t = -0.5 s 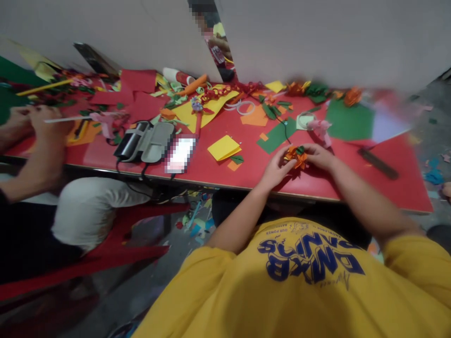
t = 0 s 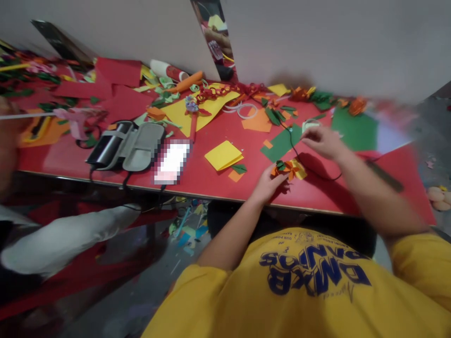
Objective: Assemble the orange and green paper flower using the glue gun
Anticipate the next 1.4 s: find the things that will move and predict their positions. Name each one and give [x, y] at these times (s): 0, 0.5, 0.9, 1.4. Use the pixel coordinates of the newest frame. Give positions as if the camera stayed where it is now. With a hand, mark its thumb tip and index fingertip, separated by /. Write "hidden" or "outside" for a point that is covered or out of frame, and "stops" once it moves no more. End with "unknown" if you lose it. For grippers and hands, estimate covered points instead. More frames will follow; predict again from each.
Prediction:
orange and green paper flower: [285, 169] [294, 179] [293, 182] [291, 182]
left hand: [292, 172]/[287, 169] [294, 182]/[295, 178] [294, 184]/[295, 180] [293, 182]/[294, 183]
right hand: [301, 141]/[301, 142] [294, 70]/[291, 70] [309, 78]/[307, 77] [357, 142]/[359, 144]

